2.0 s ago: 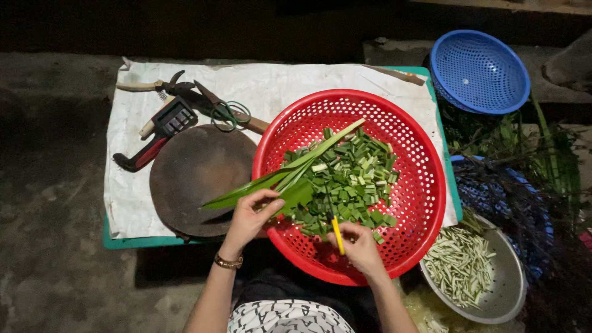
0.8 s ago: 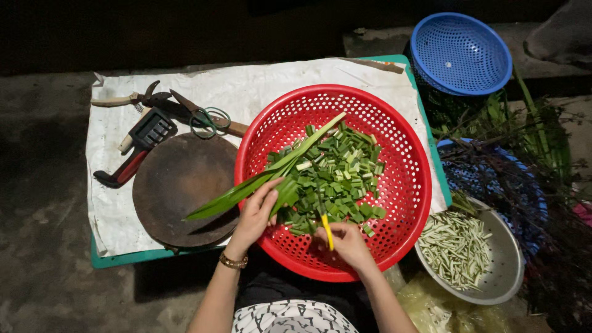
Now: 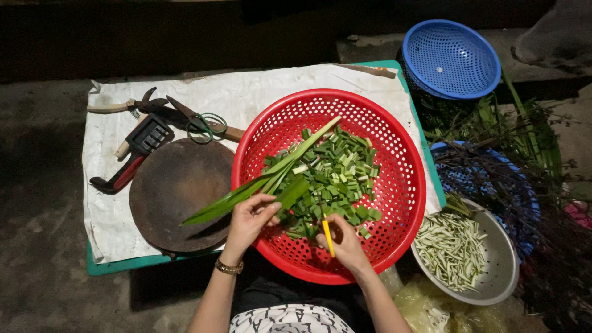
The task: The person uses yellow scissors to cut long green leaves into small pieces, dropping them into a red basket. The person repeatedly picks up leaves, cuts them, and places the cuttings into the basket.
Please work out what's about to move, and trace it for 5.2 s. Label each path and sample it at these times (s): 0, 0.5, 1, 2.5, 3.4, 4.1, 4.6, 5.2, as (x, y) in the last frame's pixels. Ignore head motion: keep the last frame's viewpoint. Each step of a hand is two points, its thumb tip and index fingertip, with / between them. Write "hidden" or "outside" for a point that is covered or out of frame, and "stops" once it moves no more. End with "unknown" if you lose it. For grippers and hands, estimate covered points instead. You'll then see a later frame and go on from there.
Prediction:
yellow-handled scissors: (326, 226) (320, 226) (317, 231) (325, 224) (327, 224) (327, 221) (344, 221) (370, 231)
short broad green leaf pieces: (290, 195) (296, 203) (292, 203) (299, 206) (293, 199) hidden hidden hidden
bunch of long green leaves with pale stems: (265, 179) (265, 179) (265, 179) (265, 179) (265, 179) (265, 179) (269, 178) (284, 173)
left hand: (276, 206)/(278, 200) (283, 212)/(283, 208) (282, 208)/(282, 204) (284, 208)/(287, 202) (280, 204)/(281, 195) (290, 199)/(288, 192) (303, 166)/(301, 150) (320, 148)/(319, 143)
right hand: (318, 237)/(325, 229) (316, 238)/(323, 240) (309, 245)/(317, 236) (319, 234)/(325, 242) (319, 235)/(321, 234) (324, 233)/(324, 237) (337, 229)/(332, 231) (365, 238)/(349, 243)

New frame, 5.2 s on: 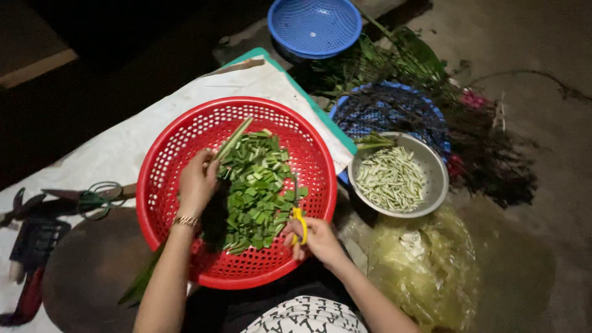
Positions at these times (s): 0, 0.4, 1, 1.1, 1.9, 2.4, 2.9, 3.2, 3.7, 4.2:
yellow-handled scissors: (298, 214) (290, 222) (295, 224) (298, 223) (283, 223) (283, 225) (277, 223) (280, 227) stops
bunch of long green leaves with pale stems: (192, 205) (181, 215) (196, 231) (199, 230) (184, 264) (180, 258) (187, 256) (185, 253) (193, 253) (205, 246)
left hand: (216, 164)/(213, 160) (194, 203)/(197, 187) (194, 227)/(193, 216) (195, 229)/(197, 218) (209, 245)/(210, 229) (203, 239)/(204, 224) (209, 241)/(211, 225) (205, 236)/(206, 221) (214, 234)/(219, 218) (226, 229)/(229, 220)
right hand: (294, 223)/(286, 234) (286, 236)/(283, 240) (291, 237)/(294, 234) (295, 236)/(296, 234) (283, 239)/(289, 236) (280, 240)/(283, 238) (278, 233)/(286, 239) (277, 244)/(283, 237) (277, 234)/(281, 240) (276, 247)/(281, 239)

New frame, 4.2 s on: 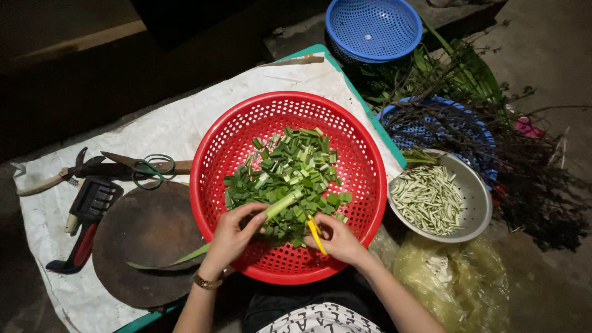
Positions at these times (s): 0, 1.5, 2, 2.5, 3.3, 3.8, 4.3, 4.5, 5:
bunch of long green leaves with pale stems: (240, 228) (246, 236) (243, 233) (241, 236) (233, 235) (239, 240) (229, 234) (231, 233) (237, 241)
left hand: (264, 215)/(267, 207) (252, 235)/(259, 221) (253, 237)/(254, 213) (245, 235)/(252, 213) (243, 227)/(246, 206) (255, 228)/(263, 214) (242, 223)/(247, 203) (242, 223)/(245, 201) (259, 226)/(263, 210)
right hand: (305, 241)/(312, 235) (305, 235)/(311, 236) (307, 233)/(321, 238) (306, 235)/(308, 233) (307, 238)/(305, 222) (302, 238)/(308, 238) (307, 232)/(318, 236) (304, 236)/(306, 228) (301, 237)/(307, 234)

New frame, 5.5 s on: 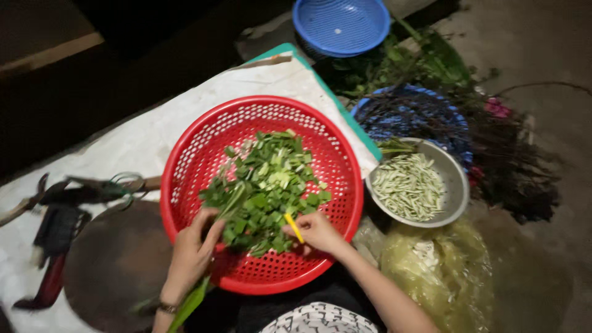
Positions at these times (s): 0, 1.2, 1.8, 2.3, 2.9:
yellow-handled scissors: (289, 219) (296, 233) (307, 228) (293, 228) (291, 228)
bunch of long green leaves with pale stems: (209, 250) (272, 240) (241, 230) (222, 244) (215, 238)
left hand: (219, 226)/(216, 217) (266, 224)/(277, 218) (247, 226)/(252, 221) (236, 236)/(237, 228) (224, 230)/(228, 215)
right hand: (287, 231)/(292, 238) (295, 250)/(289, 252) (301, 242)/(302, 231) (291, 247)/(297, 237) (290, 249)/(294, 232)

